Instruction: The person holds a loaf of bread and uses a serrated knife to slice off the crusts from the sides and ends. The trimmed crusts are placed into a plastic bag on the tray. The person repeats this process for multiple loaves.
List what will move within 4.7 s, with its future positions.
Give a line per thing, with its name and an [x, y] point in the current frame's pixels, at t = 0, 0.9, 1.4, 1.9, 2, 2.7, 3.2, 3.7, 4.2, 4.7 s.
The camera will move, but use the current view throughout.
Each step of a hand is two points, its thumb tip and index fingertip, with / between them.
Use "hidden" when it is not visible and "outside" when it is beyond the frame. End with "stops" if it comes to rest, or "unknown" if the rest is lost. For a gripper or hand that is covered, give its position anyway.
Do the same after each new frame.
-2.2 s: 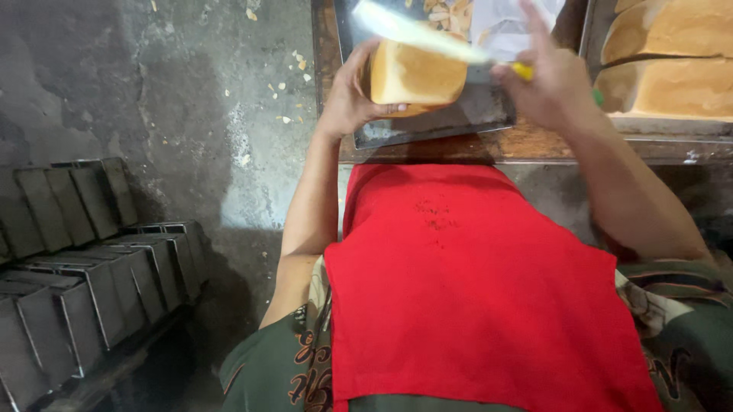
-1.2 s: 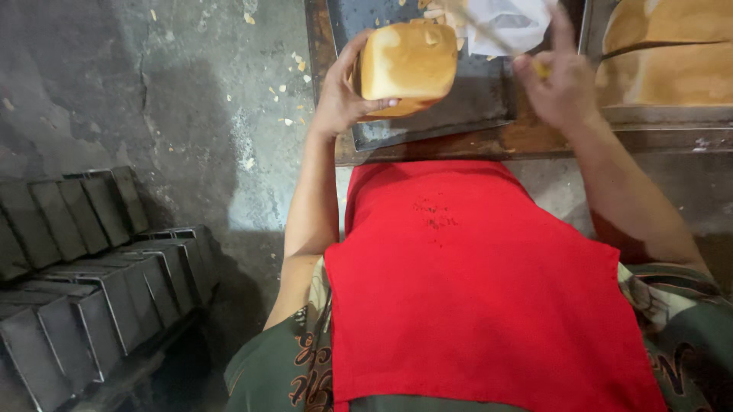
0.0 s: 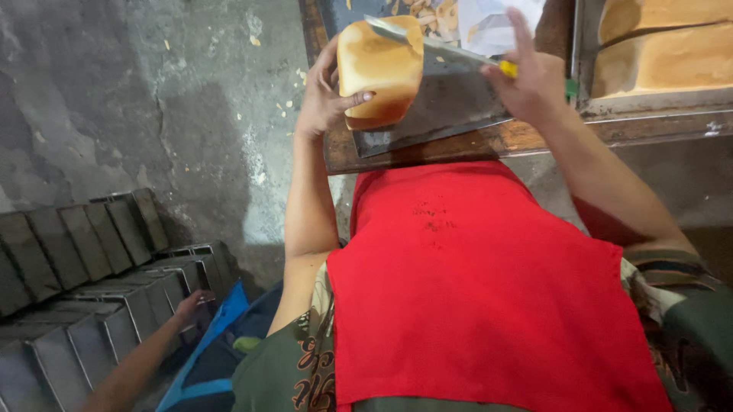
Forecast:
golden bread loaf: [380, 71] [371, 47] [422, 80] [411, 73] [413, 74] [422, 72] [406, 69] [387, 69] [383, 74] [380, 74]
serrated knife with yellow-green handle: [472, 58] [475, 61] [485, 74] [427, 83] [429, 88] [436, 84] [503, 37] [439, 80] [468, 67] [476, 54]
left hand: [375, 98]/[349, 32] [369, 54]/outside [399, 115]/[358, 57] [408, 117]/[375, 44] [408, 117]/[375, 44] [413, 111]/[383, 45] [404, 107]/[373, 35] [385, 108]/[355, 37] [381, 110]/[358, 41] [377, 107]/[355, 39]
right hand: [481, 69]/[521, 11] [481, 49]/[470, 47] [489, 38]/[484, 23] [450, 91]/[465, 17] [447, 94]/[460, 20] [447, 91]/[467, 13] [505, 47]/outside [460, 93]/[481, 25] [481, 81]/[512, 11] [496, 66]/outside

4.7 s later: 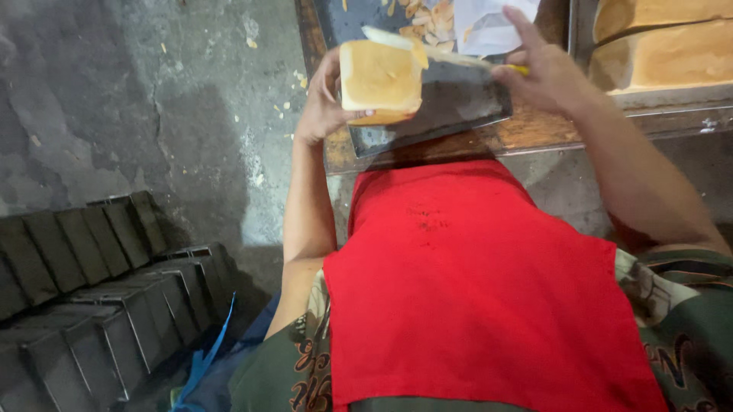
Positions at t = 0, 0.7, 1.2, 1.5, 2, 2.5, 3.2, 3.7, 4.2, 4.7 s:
golden bread loaf: [380, 81] [371, 74] [373, 76] [405, 59] [401, 59] [371, 70] [339, 67] [321, 68] [325, 63] [327, 65]
serrated knife with yellow-green handle: [475, 63] [471, 78] [453, 76] [453, 76] [453, 76] [453, 76] [439, 75] [471, 59] [487, 69] [496, 70]
left hand: [378, 114]/[356, 47] [296, 57]/[323, 31] [300, 54]/[338, 24] [341, 57]/[357, 25] [352, 52]/[370, 22] [344, 60]/[383, 36] [328, 61]/[357, 25] [286, 88]/[319, 50] [288, 80]/[304, 43] [288, 82]/[305, 45]
right hand: [495, 74]/[514, 6] [488, 86]/[488, 42] [453, 74]/[416, 84] [457, 79]/[446, 46] [439, 100]/[452, 46] [409, 154]/[425, 81] [463, 82]/[462, 47] [474, 70]/[475, 58] [505, 72]/[514, 51] [517, 77]/[526, 56]

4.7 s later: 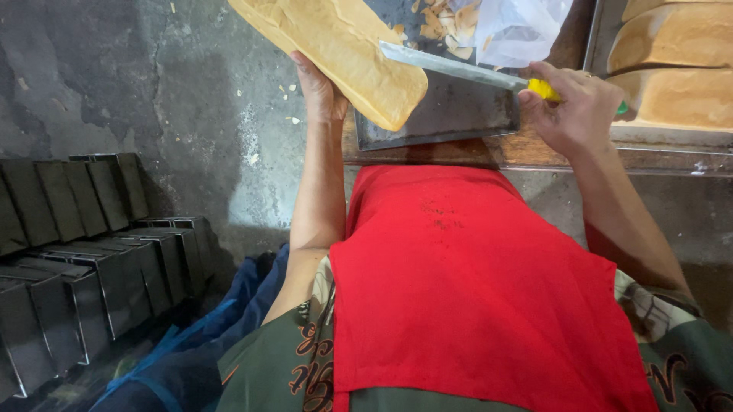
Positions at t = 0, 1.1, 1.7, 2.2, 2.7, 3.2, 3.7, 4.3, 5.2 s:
golden bread loaf: [336, 51] [338, 55] [338, 53] [338, 53] [343, 51] [366, 60] [358, 61] [329, 56] [335, 65]
serrated knife with yellow-green handle: [504, 81] [486, 90] [494, 92] [500, 88] [484, 72] [414, 39] [469, 10] [413, 92] [433, 72]
left hand: [295, 62]/[315, 27] [300, 65]/[319, 35] [299, 64]/[318, 33] [299, 64]/[319, 34] [302, 62]/[329, 37] [332, 60]/[360, 40] [319, 64]/[351, 45] [308, 64]/[337, 49] [308, 73]/[343, 53]
right hand: [524, 91]/[534, 72] [517, 97]/[516, 95] [512, 101]/[526, 82] [516, 101]/[531, 77] [506, 96]/[519, 76] [419, 64]/[428, 39] [459, 17]/[463, 11] [439, 100]/[451, 92] [456, 87]/[465, 79]

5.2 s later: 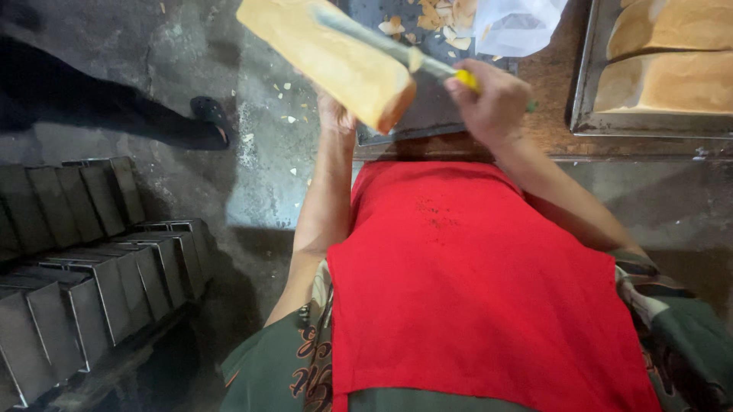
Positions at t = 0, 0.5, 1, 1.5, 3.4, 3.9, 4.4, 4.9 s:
golden bread loaf: [329, 57] [325, 55] [475, 75] outside hidden hidden hidden hidden
serrated knife with yellow-green handle: [429, 64] [449, 79] [462, 73] [479, 66] [479, 66] [489, 55] [527, 39] [537, 58]
golden bread loaf: hidden hidden hidden hidden hidden [404, 58] [455, 69] [470, 68]
left hand: [302, 67]/[337, 45] [332, 47]/[354, 32] [451, 41]/[454, 24] [519, 73]/[497, 13] [402, 43]/[389, 30] [415, 83]/[386, 49] [455, 100]/[420, 35] [472, 100]/[439, 27]
right hand: [454, 80]/[463, 72] [450, 86]/[455, 71] [501, 60]/[487, 47] [589, 61]/outside unknown

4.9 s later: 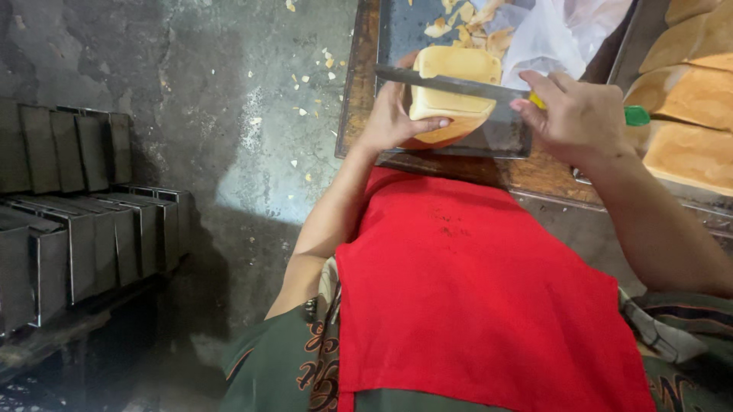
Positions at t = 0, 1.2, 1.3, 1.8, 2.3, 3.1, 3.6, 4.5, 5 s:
serrated knife with yellow-green handle: [512, 96] [498, 91] [520, 93] [548, 97] [519, 120] [471, 95] [484, 104] [488, 111] [551, 109]
golden bread loaf: [452, 96] [437, 100] [433, 99] [424, 99] [494, 57] [439, 94] [445, 98] [440, 101] [430, 91]
left hand: [451, 127]/[428, 51] [425, 126]/[413, 55] [423, 125]/[413, 56] [418, 125]/[408, 59] [421, 98]/[387, 8] [432, 135]/[414, 54] [434, 140]/[420, 59] [432, 136]/[418, 62] [427, 123]/[409, 54]
right hand: [508, 102]/[517, 74] [508, 102]/[518, 89] [523, 101]/[531, 89] [556, 109]/[557, 107] [560, 79]/[528, 87] [487, 106]/[497, 63] [487, 113]/[519, 44] [500, 124]/[531, 73] [555, 122]/[599, 87]

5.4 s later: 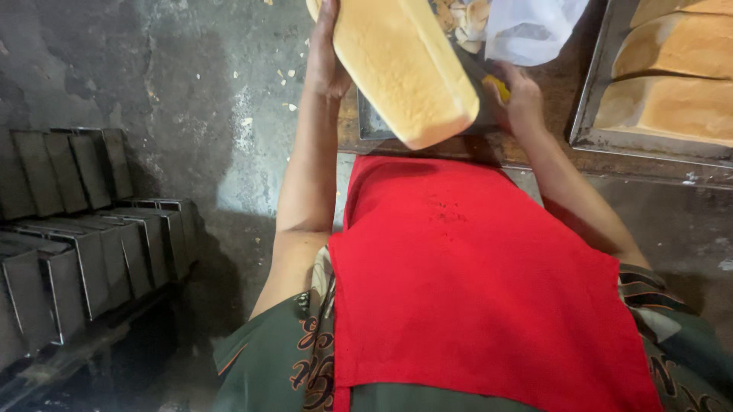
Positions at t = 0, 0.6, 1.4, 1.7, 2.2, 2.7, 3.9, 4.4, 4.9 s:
serrated knife with yellow-green handle: [481, 73] [478, 69] [474, 64] [511, 44] [488, 39] [499, 37] [495, 38] [492, 36] [513, 31]
golden bread loaf: [401, 59] [427, 58] [362, 53] [369, 49] [380, 55] [382, 55] [382, 57] [390, 56] [388, 52]
left hand: [327, 2]/outside [339, 24]/outside [302, 49]/[340, 17] [309, 42]/[349, 11] [321, 42]/[370, 17] [326, 40]/[373, 19] [327, 44]/[370, 23] [335, 43]/[380, 19] [335, 37]/[379, 19]
right hand: [486, 78]/[498, 61] [486, 60]/[430, 59] [500, 80]/[503, 61] [516, 56]/[518, 47] [510, 61]/[521, 41] [523, 60]/[537, 39] [520, 60]/[531, 46] [511, 55]/[492, 67] [522, 51]/[508, 67]

